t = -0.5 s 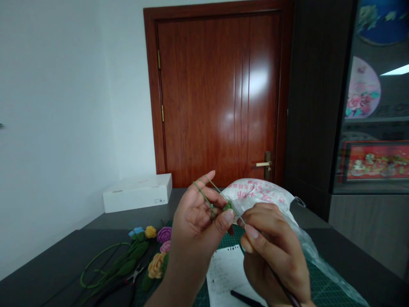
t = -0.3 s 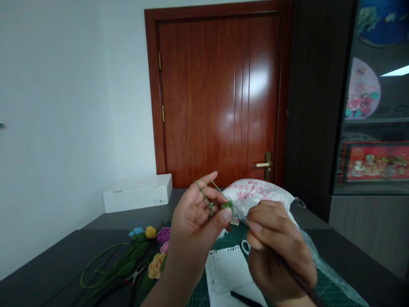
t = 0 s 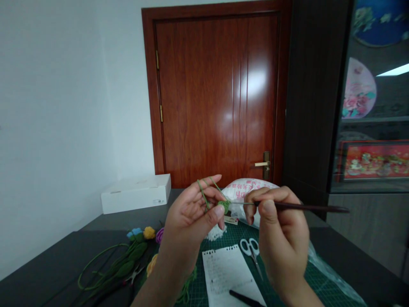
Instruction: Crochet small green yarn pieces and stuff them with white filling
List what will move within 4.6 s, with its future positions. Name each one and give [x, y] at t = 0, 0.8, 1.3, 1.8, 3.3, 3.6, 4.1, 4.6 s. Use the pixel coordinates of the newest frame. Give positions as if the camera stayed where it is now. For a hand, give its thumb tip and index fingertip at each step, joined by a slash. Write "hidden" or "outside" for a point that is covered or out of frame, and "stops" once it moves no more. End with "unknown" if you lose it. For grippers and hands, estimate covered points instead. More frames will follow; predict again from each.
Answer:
crochet hook with dark purple handle: [284, 206] [255, 191] [255, 190] [252, 192] [248, 195] [242, 196] [253, 196] [254, 195]
left hand: [228, 203]/[219, 177] [234, 207]/[228, 174] [235, 209]/[226, 185] [237, 211]/[226, 178] [236, 212]/[222, 181] [232, 208]/[225, 185] [231, 210]/[220, 176] [231, 211]/[229, 182]
right hand: [263, 197]/[259, 206] [251, 186]/[245, 194] [249, 185]/[246, 196] [247, 187]/[242, 196] [235, 188]/[240, 202] [235, 187]/[234, 195] [242, 186]/[245, 205] [238, 190]/[240, 203]

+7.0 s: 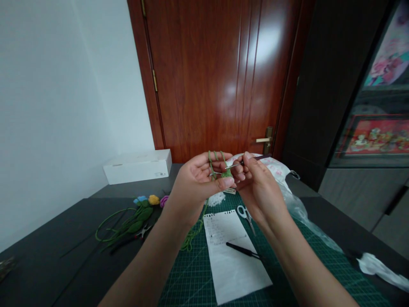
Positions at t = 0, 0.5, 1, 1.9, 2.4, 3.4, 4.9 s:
crochet hook with dark purple handle: [245, 163] [279, 155] [298, 162] [295, 168] [274, 201] [268, 166] [280, 167]
left hand: [239, 184]/[230, 158] [243, 185]/[233, 157] [244, 182]/[231, 163] [244, 181]/[230, 165] [241, 176]/[225, 147] [237, 175]/[217, 137] [236, 179]/[224, 138]
right hand: [245, 151]/[239, 164] [260, 149]/[260, 163] [270, 154]/[272, 164] [251, 162]/[256, 167] [237, 174]/[239, 175] [244, 157]/[251, 167] [258, 163]/[254, 166]

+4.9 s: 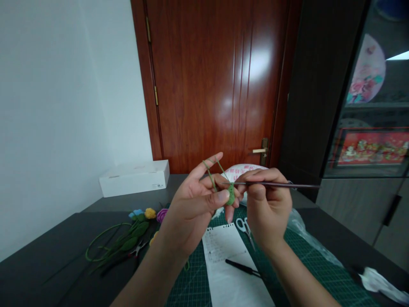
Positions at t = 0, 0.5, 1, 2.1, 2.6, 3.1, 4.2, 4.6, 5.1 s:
crochet hook with dark purple handle: [272, 184] [257, 172] [255, 171] [243, 174] [252, 174] [252, 176] [254, 179] [259, 179] [262, 177]
small green crocheted yarn piece: [231, 195] [229, 194] [226, 191] [224, 189] [223, 188] [224, 192] [222, 192] [231, 194] [232, 191]
left hand: [233, 195]/[222, 155] [239, 198]/[224, 152] [238, 196]/[224, 153] [232, 195]/[224, 161] [235, 191]/[223, 156] [236, 194]/[219, 153] [233, 201]/[213, 145] [238, 205]/[220, 149] [228, 182]/[227, 161]
right hand: [252, 180]/[249, 183] [256, 163]/[250, 185] [252, 162]/[247, 182] [238, 165]/[233, 177] [246, 164]/[242, 182] [245, 168]/[242, 184] [239, 179]/[241, 183] [243, 177]/[243, 181] [246, 175]/[246, 177]

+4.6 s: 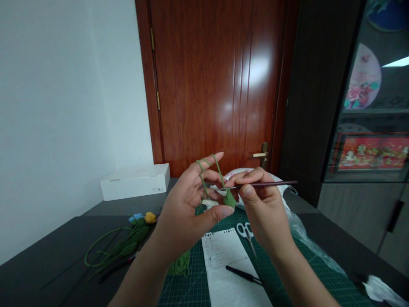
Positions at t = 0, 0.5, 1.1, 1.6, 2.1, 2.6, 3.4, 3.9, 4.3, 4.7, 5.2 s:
crochet hook with dark purple handle: [256, 185] [259, 184] [245, 176] [243, 179] [251, 178] [275, 182] [282, 185] stops
small green crocheted yarn piece: [229, 200] [231, 197] [249, 186] [227, 190] [226, 187] [224, 189] [225, 193] [226, 197] [227, 197] [227, 200] [227, 201]
left hand: [237, 210]/[220, 156] [227, 188]/[226, 167] [242, 201]/[236, 169] [239, 191]/[221, 166] [236, 190]/[222, 164] [233, 191]/[218, 158] [231, 193]/[204, 151] [232, 195]/[198, 148] [232, 196]/[196, 147] stops
right hand: [241, 184]/[241, 187] [244, 181]/[244, 183] [243, 171]/[239, 175] [244, 175]/[238, 179] [248, 174]/[244, 180] [262, 174]/[259, 184] [263, 176]/[263, 188] [264, 176]/[262, 190] [262, 175]/[262, 189] [259, 175]/[260, 191] [263, 177]/[263, 192]

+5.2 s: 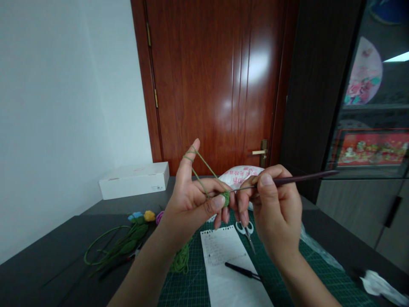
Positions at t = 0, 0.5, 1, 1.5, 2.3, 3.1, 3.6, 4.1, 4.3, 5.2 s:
crochet hook with dark purple handle: [281, 181] [281, 180] [277, 181] [246, 180] [247, 179] [251, 182] [251, 183] [251, 181] [250, 176] [224, 233]
small green crocheted yarn piece: [225, 199] [225, 200] [226, 200] [225, 201] [226, 199] [223, 193] [225, 196] [222, 194] [223, 183] [208, 243]
left hand: [231, 196]/[195, 143] [231, 198]/[194, 143] [233, 199]/[190, 143] [231, 202]/[202, 144] [232, 200]/[208, 145] [226, 193]/[224, 162] [217, 195]/[220, 182] [221, 191]/[217, 170] [225, 188]/[224, 171] [209, 236]/[199, 228]
right hand: [263, 173]/[263, 189] [258, 174]/[257, 188] [247, 178]/[250, 191] [237, 170]/[245, 201] [237, 169]/[244, 198] [240, 174]/[242, 194] [236, 178]/[240, 198] [235, 179]/[239, 194] [232, 178]/[237, 188] [215, 237]/[218, 246]

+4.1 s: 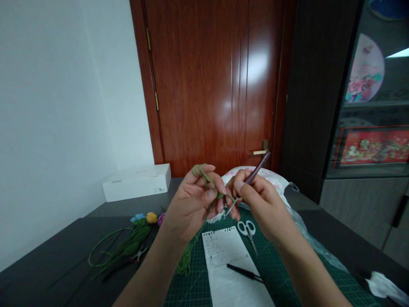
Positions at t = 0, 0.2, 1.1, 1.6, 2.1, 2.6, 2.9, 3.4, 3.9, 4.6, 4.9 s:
crochet hook with dark purple handle: [249, 182] [248, 177] [224, 234] [238, 226] [232, 241] [232, 245] [231, 244] [228, 245] [230, 244] [228, 245] [228, 237]
small green crocheted yarn piece: [220, 195] [221, 184] [208, 244] [217, 227] [211, 237] [208, 244] [209, 242] [207, 245] [209, 246] [207, 244] [207, 241]
left hand: [219, 192]/[215, 172] [223, 189]/[222, 172] [209, 237]/[199, 229] [169, 211]/[169, 226] [210, 243]/[213, 232] [206, 250]/[210, 250] [206, 247]/[213, 247] [204, 249]/[211, 252] [211, 240]/[210, 246] [205, 247]/[209, 249] [211, 242]/[213, 239]
right hand: [232, 180]/[237, 195] [230, 179]/[235, 189] [215, 238]/[219, 247] [223, 231]/[223, 238] [216, 243]/[214, 250] [212, 250]/[211, 257] [212, 247]/[212, 256] [210, 250]/[210, 259] [212, 248]/[211, 257] [209, 252]/[210, 262] [213, 243]/[214, 251]

